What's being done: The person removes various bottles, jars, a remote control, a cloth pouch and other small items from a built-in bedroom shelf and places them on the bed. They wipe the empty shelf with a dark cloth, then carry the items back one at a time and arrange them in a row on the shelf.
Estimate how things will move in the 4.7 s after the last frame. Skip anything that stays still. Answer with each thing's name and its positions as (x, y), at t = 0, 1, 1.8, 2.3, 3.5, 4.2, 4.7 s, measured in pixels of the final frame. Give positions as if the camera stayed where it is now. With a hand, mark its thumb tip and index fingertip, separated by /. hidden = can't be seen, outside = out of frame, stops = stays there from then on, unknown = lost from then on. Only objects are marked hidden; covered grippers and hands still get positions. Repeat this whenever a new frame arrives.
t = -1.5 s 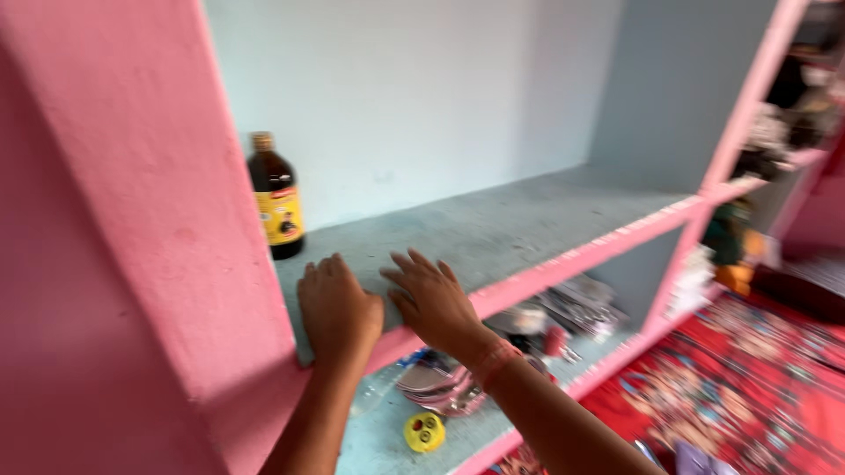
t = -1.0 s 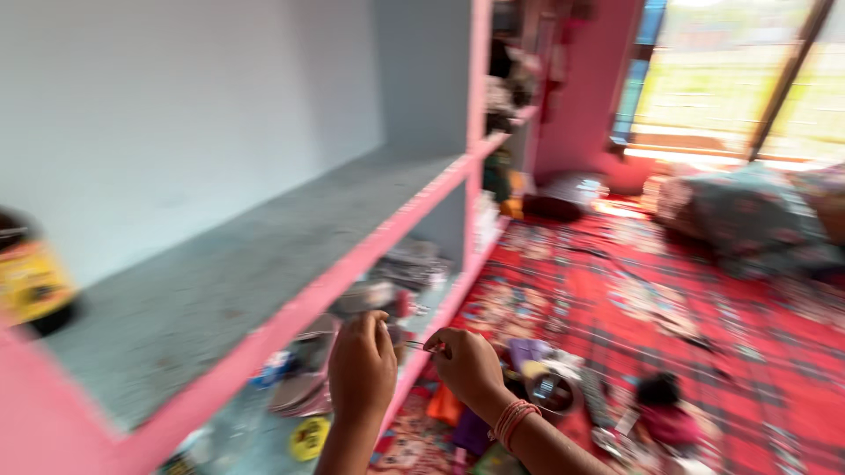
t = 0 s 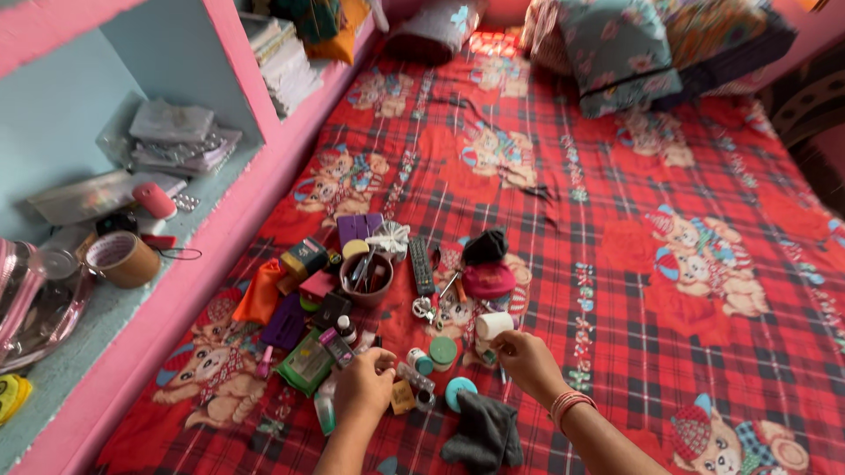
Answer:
small brown medicine bottle: (345, 329) (359, 304) (390, 296) hidden (409, 340) (335, 367) (130, 285)
dark grey cloth: (483, 433) (479, 401) (405, 317) (422, 335) (451, 348) (407, 384) hidden
left hand: (393, 365)/(392, 356) (360, 316)/(365, 308) (391, 294)/(390, 307) (393, 311)/(391, 303) (370, 328)/(377, 340) (302, 333)/(292, 344) (89, 315)/(54, 259)
right hand: (499, 350)/(495, 345) (483, 371)/(486, 367) (404, 332)/(399, 288) (399, 348)/(397, 321) (445, 286)/(437, 305) (391, 335)/(407, 311) (144, 321)/(169, 274)

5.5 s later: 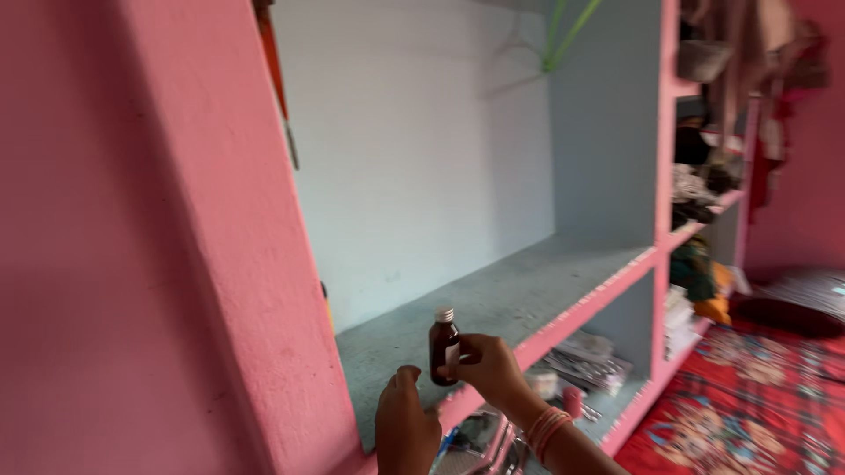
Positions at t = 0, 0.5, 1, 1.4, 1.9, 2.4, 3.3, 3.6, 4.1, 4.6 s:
small brown medicine bottle: (444, 348) (342, 365) (302, 381) (293, 374) (302, 373) (342, 368) hidden hidden hidden hidden
left hand: (435, 404)/(418, 371) (373, 417)/(365, 409) (352, 425)/(339, 421) (351, 420)/(346, 425) (368, 418)/(362, 422) (406, 411)/(401, 408) outside outside outside outside
right hand: (445, 371)/(446, 346) (352, 395)/(350, 376) (317, 416)/(310, 394) (301, 421)/(314, 389) (315, 420)/(334, 393) (405, 400)/(407, 385) outside outside outside outside

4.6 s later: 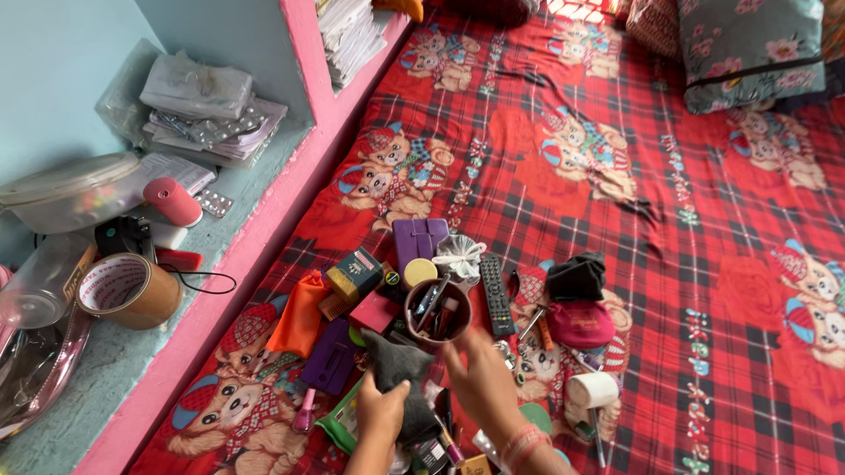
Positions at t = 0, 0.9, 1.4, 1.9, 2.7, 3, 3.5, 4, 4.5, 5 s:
dark grey cloth: (401, 376) (348, 371) (358, 265) (333, 327) (340, 333) (373, 365) (406, 387) (452, 413) (447, 470) (447, 470)
maroon plastic mug holding toiletries: (437, 313) (433, 311) (391, 272) (272, 263) (351, 300) (344, 326) (431, 381) outside outside hidden
left hand: (408, 381)/(391, 360) (332, 345)/(326, 330) (332, 282)/(322, 258) (176, 370)/(246, 314) (224, 405)/(254, 364) (307, 433)/(356, 413) (372, 474)/outside (423, 418)/(437, 396) outside/(221, 406) unknown
right hand: (441, 347)/(448, 342) (423, 320)/(440, 323) (390, 276)/(411, 280) (196, 386)/(254, 338) outside outside outside outside unknown

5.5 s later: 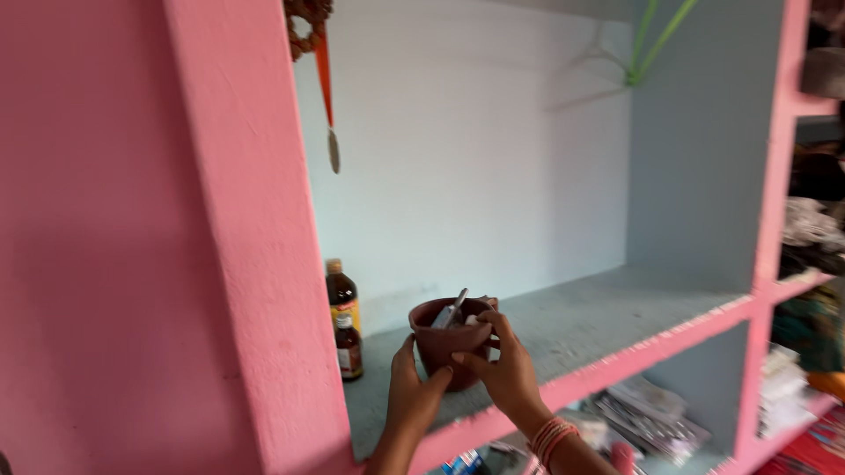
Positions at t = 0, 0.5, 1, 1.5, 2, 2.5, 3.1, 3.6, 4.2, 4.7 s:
maroon plastic mug holding toiletries: (452, 340) (410, 321) (394, 324) (397, 322) (403, 310) stops
left hand: (445, 368)/(410, 332) (419, 382)/(404, 367) (420, 395)/(396, 375) (420, 395)/(404, 380) (435, 380)/(433, 369) outside outside outside outside outside
right hand: (457, 358)/(482, 317) (407, 352)/(442, 328) (390, 354)/(428, 333) (399, 357)/(435, 336) (491, 393)/(482, 373) outside outside outside outside outside

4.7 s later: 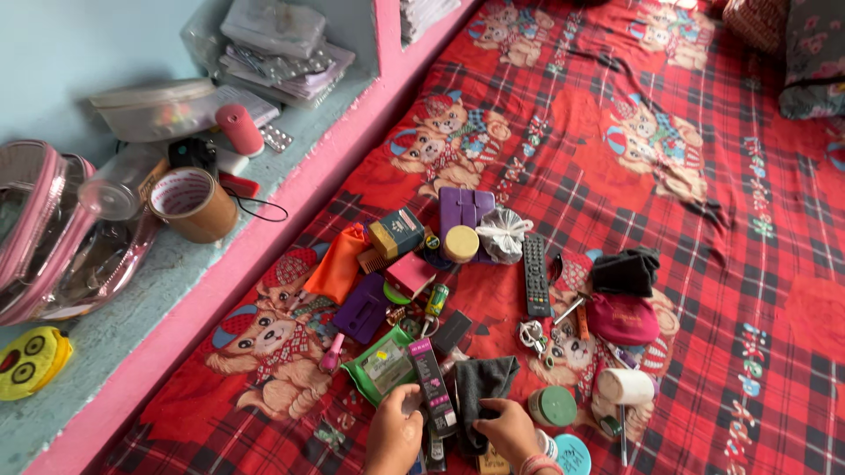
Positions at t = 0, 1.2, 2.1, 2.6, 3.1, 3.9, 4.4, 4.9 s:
dark grey cloth: (481, 393) (335, 384) (419, 367) (416, 325) hidden hidden hidden hidden
small yellow-green nozzle bottle: (436, 301) (436, 301) (417, 312) (441, 307) (495, 305) outside outside outside
left hand: (417, 413)/(417, 389) (327, 371)/(324, 366) (380, 323)/(404, 328) (395, 342)/(402, 330) (435, 364)/(420, 335) unknown
right hand: (478, 419)/(485, 398) (440, 308)/(426, 295) (417, 301)/(401, 299) (438, 338)/(438, 310) (498, 313)/(491, 302) unknown

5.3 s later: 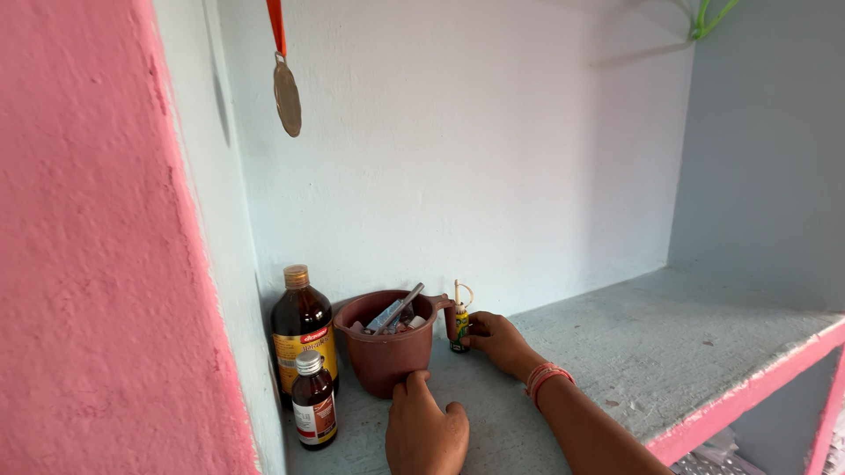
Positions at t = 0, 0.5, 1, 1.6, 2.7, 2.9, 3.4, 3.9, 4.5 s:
left hand: (447, 410)/(419, 379) (449, 404)/(420, 374) (445, 402)/(418, 372) (481, 386)/(479, 385) outside outside outside outside outside
right hand: (463, 341)/(463, 323) (456, 344)/(452, 328) (465, 345)/(462, 317) (562, 423)/(556, 401) outside outside outside outside outside

